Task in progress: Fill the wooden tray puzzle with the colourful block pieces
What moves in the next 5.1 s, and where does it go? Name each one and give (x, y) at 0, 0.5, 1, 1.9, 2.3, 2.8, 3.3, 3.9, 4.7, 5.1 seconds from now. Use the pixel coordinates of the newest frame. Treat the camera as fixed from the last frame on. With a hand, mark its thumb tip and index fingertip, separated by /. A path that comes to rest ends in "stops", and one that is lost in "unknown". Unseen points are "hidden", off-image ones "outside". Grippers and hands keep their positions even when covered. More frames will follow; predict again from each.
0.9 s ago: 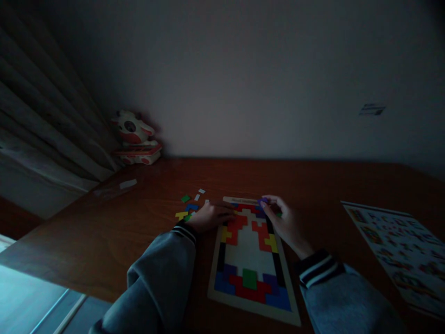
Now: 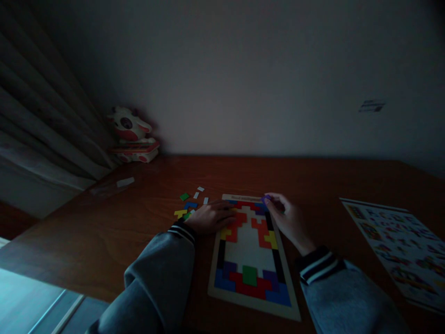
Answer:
purple block piece: (266, 199) (274, 199) (278, 200) (246, 216) (219, 206) (194, 197) (197, 199) stops
yellow block piece: (195, 217) (195, 217) (195, 217) (195, 217) (195, 217) (195, 217) (195, 217) (192, 212) (231, 210) (243, 221)
left hand: (233, 220)/(239, 215) (227, 212)/(231, 208) (218, 206)/(221, 204) (243, 226)/(248, 214) (237, 215)/(239, 212) (197, 192)/(198, 192) (199, 195)/(200, 200) (198, 217)/(203, 209) (230, 218)/(230, 199) (241, 230)/(241, 207)
right hand: (266, 199)/(265, 196) (275, 197)/(277, 196) (280, 199)/(282, 198) (248, 218)/(249, 217) (259, 207)/(255, 206) (275, 201)/(273, 201) (276, 201)/(274, 202) (281, 200)/(280, 200) (261, 211)/(256, 204) (251, 223)/(246, 220)

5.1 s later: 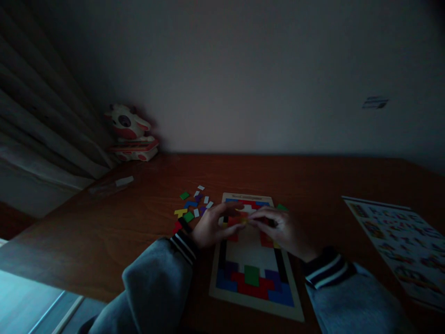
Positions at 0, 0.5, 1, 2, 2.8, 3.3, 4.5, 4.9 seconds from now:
yellow block piece: (244, 220) (258, 213) stops
purple block piece: (203, 211) (203, 211) (203, 211) (203, 211) (202, 210) (201, 209) (238, 202) (245, 206)
left hand: (242, 229)/(242, 206) (241, 234)/(247, 230) (242, 236)/(247, 231) (243, 237)/(248, 233) (205, 213)/(207, 205) (206, 211)/(211, 204) (237, 204)/(238, 200) (244, 202)/(243, 203)
right hand: (252, 222)/(248, 219) (265, 211)/(261, 209) (261, 210)/(260, 208) (259, 211)/(261, 207) (279, 210)/(277, 205) (280, 209)/(277, 206) (264, 208)/(260, 204) (267, 207)/(263, 204)

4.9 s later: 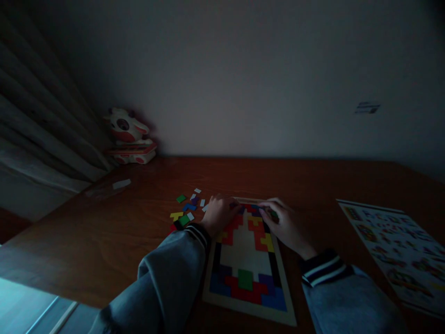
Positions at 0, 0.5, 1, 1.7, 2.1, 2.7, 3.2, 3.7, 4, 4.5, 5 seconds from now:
purple block piece: (195, 200) (195, 200) (195, 200) (195, 200) (195, 200) (194, 202) (224, 203) (247, 210) (256, 201) (246, 205) (240, 211)
left hand: (240, 206)/(239, 206) (230, 222)/(243, 218) (237, 230)/(243, 224) (210, 203)/(212, 201) (195, 201)/(198, 198) (197, 203)/(202, 200) (223, 202)/(225, 200) (239, 212)/(242, 208) (237, 223)/(243, 219) (236, 227)/(240, 225) (234, 227)/(241, 225)
right hand: (262, 210)/(258, 207) (264, 210)/(259, 206) (263, 211)/(258, 209) (261, 214)/(258, 210) (262, 213)/(259, 209) (262, 212)/(259, 209) (256, 215)/(252, 210) (247, 214)/(245, 212) (256, 206)/(254, 200) (244, 206)/(240, 203) (245, 213)/(239, 211)

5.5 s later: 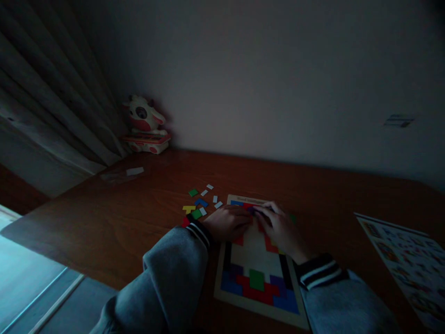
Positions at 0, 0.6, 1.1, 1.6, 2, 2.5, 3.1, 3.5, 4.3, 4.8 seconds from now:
black straight block piece: (191, 218) (191, 218) (191, 218) (191, 218) (191, 218) (191, 218) (191, 219) (226, 221) (256, 226) (258, 234)
left hand: (249, 227)/(255, 226) (250, 226)/(255, 224) (249, 226)/(254, 224) (248, 226)/(252, 224) (240, 213)/(242, 212) (199, 227)/(196, 207) (193, 224)/(194, 214) (228, 229)/(232, 212) (256, 239)/(256, 228) (262, 245)/(261, 232)
right hand: (259, 214)/(252, 209) (258, 210)/(255, 199) (257, 216)/(257, 201) (259, 217)/(259, 203) (261, 217)/(260, 204) (269, 209)/(269, 198) (272, 222)/(268, 212) (262, 241)/(260, 222) (272, 227)/(269, 215) (265, 227)/(264, 214)

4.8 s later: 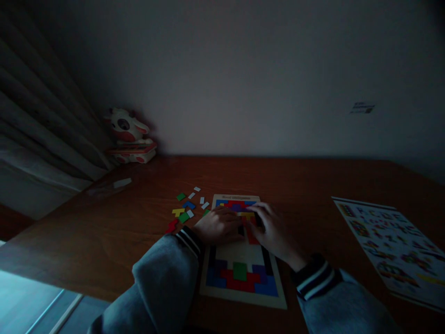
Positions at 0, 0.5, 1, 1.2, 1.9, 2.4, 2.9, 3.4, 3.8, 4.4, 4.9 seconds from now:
black straight block piece: (241, 228) (240, 222) stops
left hand: (244, 239)/(244, 226) (242, 231)/(241, 224) (240, 229)/(241, 222) (238, 228)/(240, 221) (227, 219)/(238, 213) (219, 205)/(225, 202) (190, 202)/(192, 197) (203, 223)/(210, 213) (202, 222)/(209, 212) (190, 221)/(187, 197) (185, 210)/(189, 202)
right hand: (248, 221)/(246, 209) (246, 218)/(244, 209) (247, 227)/(245, 212) (247, 226)/(244, 213) (253, 216)/(247, 213) (272, 211)/(275, 206) (274, 209)/(274, 208) (274, 205)/(274, 212) (277, 204)/(275, 213) (273, 206)/(271, 213) (272, 207)/(271, 213)

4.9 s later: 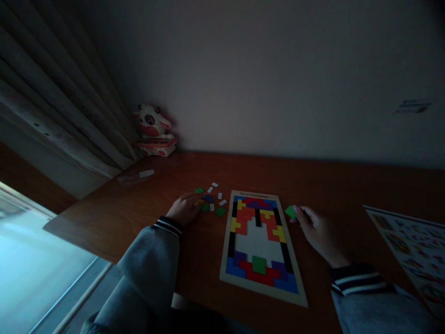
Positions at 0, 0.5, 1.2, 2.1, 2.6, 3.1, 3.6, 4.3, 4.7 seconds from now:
yellow T-shaped block piece: hidden hidden (207, 208) (253, 204) (253, 223) stops
left hand: (204, 203)/(207, 196) (199, 203)/(205, 194) (208, 205)/(208, 196) (248, 200)/(249, 197) (243, 198)/(245, 198) (243, 207)/(246, 203) (243, 209)/(247, 207) (228, 202)/(232, 199) (213, 201)/(209, 197)
right hand: (295, 208)/(291, 214) (294, 209)/(292, 214) (294, 208)/(290, 214) (256, 217)/(256, 195) (257, 232)/(254, 217) (253, 230)/(253, 218) (256, 225)/(254, 219) (262, 217)/(259, 215) (279, 204)/(278, 203)

